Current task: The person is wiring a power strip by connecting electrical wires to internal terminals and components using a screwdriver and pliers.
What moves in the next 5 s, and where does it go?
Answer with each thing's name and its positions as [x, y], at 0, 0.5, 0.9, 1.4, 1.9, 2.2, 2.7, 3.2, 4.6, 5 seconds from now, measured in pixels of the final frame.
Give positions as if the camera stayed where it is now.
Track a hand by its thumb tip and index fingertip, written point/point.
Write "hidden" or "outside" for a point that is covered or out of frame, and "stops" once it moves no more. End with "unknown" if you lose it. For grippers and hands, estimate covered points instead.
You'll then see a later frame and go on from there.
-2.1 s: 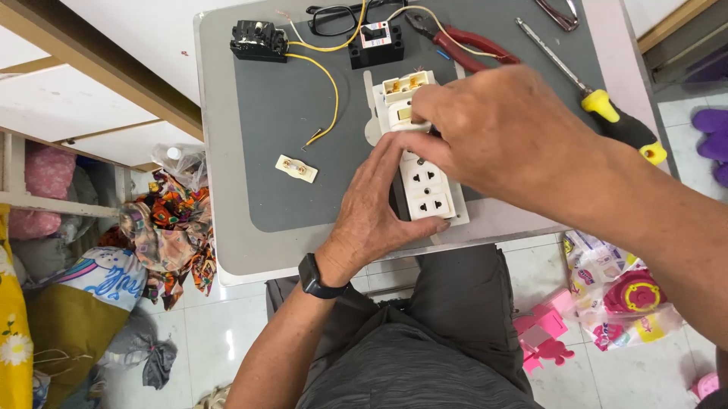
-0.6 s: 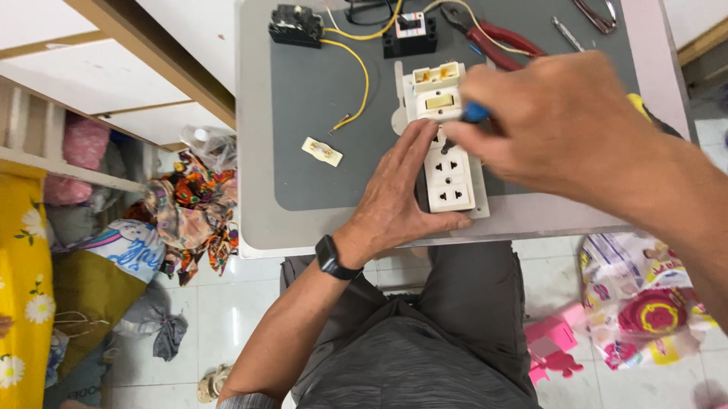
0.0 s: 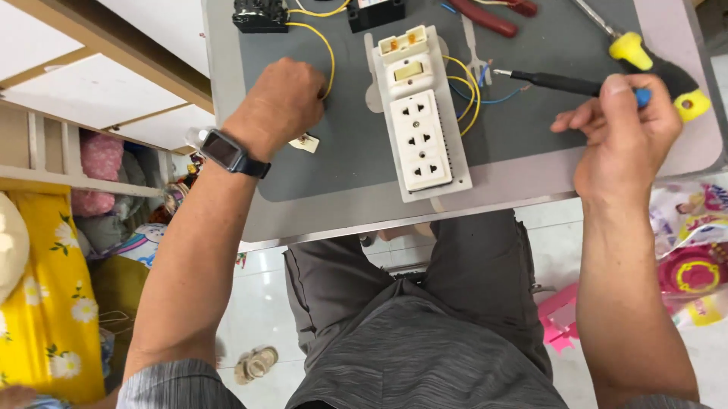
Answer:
white power strip: [417, 114] [417, 114] [417, 114] [417, 114] [417, 114] [417, 114] [406, 116] [404, 118] [394, 119] [391, 117]
small black screwdriver with blue cap: [569, 84] [561, 103] [563, 106] [562, 108] [564, 107] [569, 98] [482, 141] [433, 141] hidden [401, 141]
left hand: [297, 102]/[301, 106] [278, 84]/[286, 73] [294, 94]/[298, 87] [420, 156]/[424, 152] [429, 163]/[433, 156] [420, 165]/[425, 157] [421, 195]/[395, 147] [411, 193]/[389, 148] stops
right hand: [611, 79]/[608, 97] [599, 95]/[602, 105] [598, 99]/[600, 109] [597, 99]/[594, 112] [599, 98]/[596, 111] [610, 94]/[602, 104] [491, 127]/[499, 108] [440, 127]/[436, 110] [395, 151]/[441, 127] [390, 156]/[440, 120]

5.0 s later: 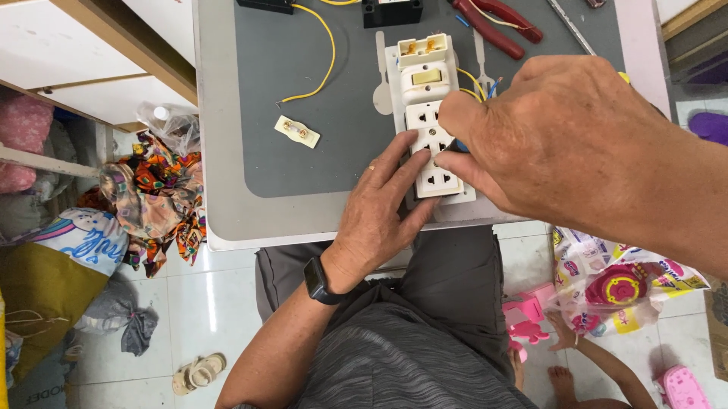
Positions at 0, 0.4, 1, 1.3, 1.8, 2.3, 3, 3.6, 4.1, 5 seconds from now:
white power strip: [430, 119] [432, 119] [429, 119] [430, 127] [430, 127] [424, 125] [425, 124] [420, 131] stops
small black screwdriver with blue cap: [454, 145] [556, 72] [535, 102] [541, 100] hidden hidden hidden hidden hidden hidden
small cream fuse cover: [297, 132] [297, 132] [297, 132] [311, 133] [395, 38] [424, 54] [428, 58] [420, 55] [421, 52] [426, 52]
left hand: [434, 198]/[426, 153] [471, 191]/[421, 133] [444, 167]/[411, 106] [307, 136]/[317, 122] [411, 42]/[419, 20] [418, 48]/[442, 21] [420, 55]/[443, 32] [399, 50]/[408, 8] [432, 54]/[432, 31] [424, 52]/[434, 29]
right hand: [436, 159]/[501, 129] [568, 68]/[566, 57] [538, 122]/[537, 111] [584, 111]/[582, 100] [471, 23]/[461, 10] [453, 57]/[445, 36] [454, 53]/[444, 34] [464, 40]/[448, 50] [446, 57]/[442, 32] [453, 41]/[444, 31]

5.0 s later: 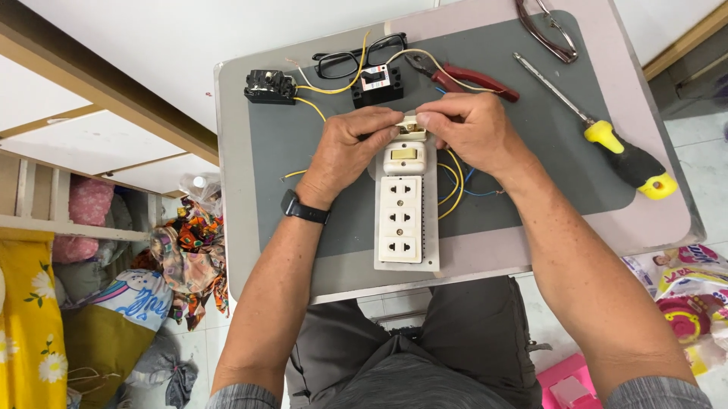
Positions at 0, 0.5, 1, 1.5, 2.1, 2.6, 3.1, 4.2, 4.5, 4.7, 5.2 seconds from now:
white power strip: [405, 195] [409, 193] [409, 196] [409, 196] [413, 194] [413, 195] [411, 194] [413, 192] [348, 212] [308, 218] [372, 211]
left hand: [398, 131]/[404, 112] [406, 132]/[412, 114] [406, 137]/[411, 119] [402, 140]/[407, 126] [402, 138]/[408, 122] [402, 139]/[408, 126] [388, 146]/[383, 93] [414, 230]/[389, 170] [318, 249]/[324, 200] [274, 243]/[296, 223] [359, 230]/[386, 232]
right hand: [423, 119]/[415, 111] [424, 127]/[416, 107] [427, 134]/[421, 115] [422, 126]/[416, 118] [426, 126]/[414, 119] stops

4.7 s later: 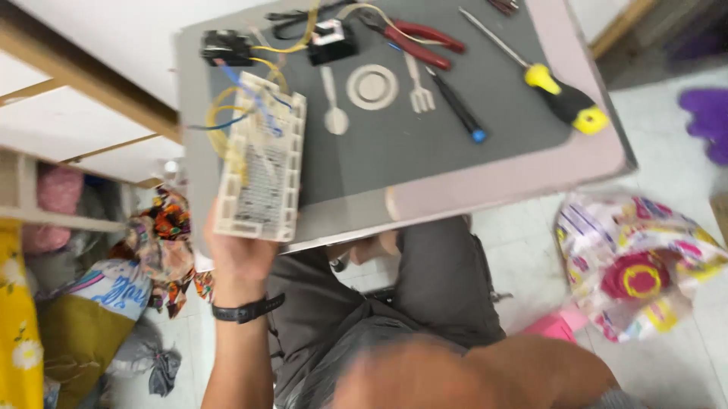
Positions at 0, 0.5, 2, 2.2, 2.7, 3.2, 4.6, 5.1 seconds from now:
white power strip: [260, 159] [330, 146] [387, 140] stops
left hand: [228, 185]/[251, 168] [311, 169]/[341, 175] [302, 72]/[306, 52] [282, 21]/[284, 3] [355, 63]/[349, 36] [334, 74]/[349, 65] [318, 161]/[321, 177] [267, 165]/[262, 170]
right hand: [396, 302]/[388, 275] [322, 185]/[342, 125] [405, 139]/[390, 133] [420, 124]/[414, 119] [391, 147]/[392, 133] [396, 154]/[387, 154] [355, 172]/[338, 165] [390, 150]/[369, 138]

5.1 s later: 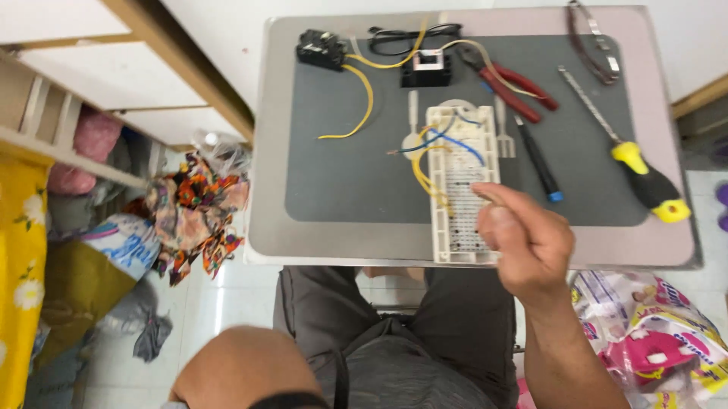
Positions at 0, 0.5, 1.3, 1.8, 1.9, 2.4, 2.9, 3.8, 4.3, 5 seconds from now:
black switch block with yellow wires: [322, 49] [322, 49] [322, 78] [319, 85] [318, 91] [316, 94] [318, 93] [318, 94] [313, 99] [316, 100]
left hand: [386, 206]/[379, 210] [343, 134]/[326, 106] [337, 208]/[343, 196] [333, 226]/[326, 237] [344, 232]/[340, 240] [343, 216]/[348, 214] [352, 212]/[357, 204] [350, 222]/[355, 222] [350, 226]/[347, 241] [352, 217]/[352, 235]
right hand: [493, 211]/[472, 192] [525, 204]/[517, 183] [383, 198]/[369, 183] [373, 207]/[360, 199] [369, 207]/[355, 200] [370, 210]/[355, 202] [377, 208]/[360, 204] [368, 221]/[358, 219] [356, 223]/[370, 226] [366, 215]/[369, 220]

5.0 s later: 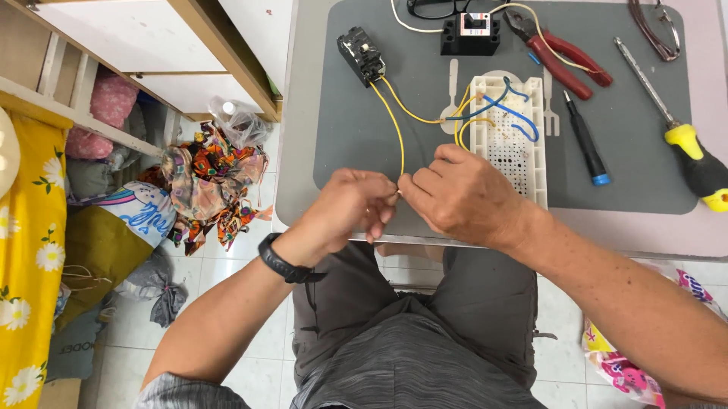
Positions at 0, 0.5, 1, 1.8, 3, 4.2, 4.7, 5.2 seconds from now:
black switch block with yellow wires: [362, 56] [361, 55] [362, 55] [370, 52] hidden [375, 53] stops
left hand: [393, 184]/[393, 203] [395, 187]/[397, 187] [393, 195]/[399, 186] [427, 114]/[432, 100] [415, 67]/[421, 70] [473, 57]/[474, 49] [473, 59]/[475, 52] [473, 55]/[474, 36]
right hand: [410, 183]/[413, 188] [409, 179]/[413, 178] [413, 183]/[425, 190] [686, 129]/[681, 111] [497, 114]/[494, 96] [511, 55]/[492, 27] [506, 48]/[489, 27] [493, 54]/[485, 38]

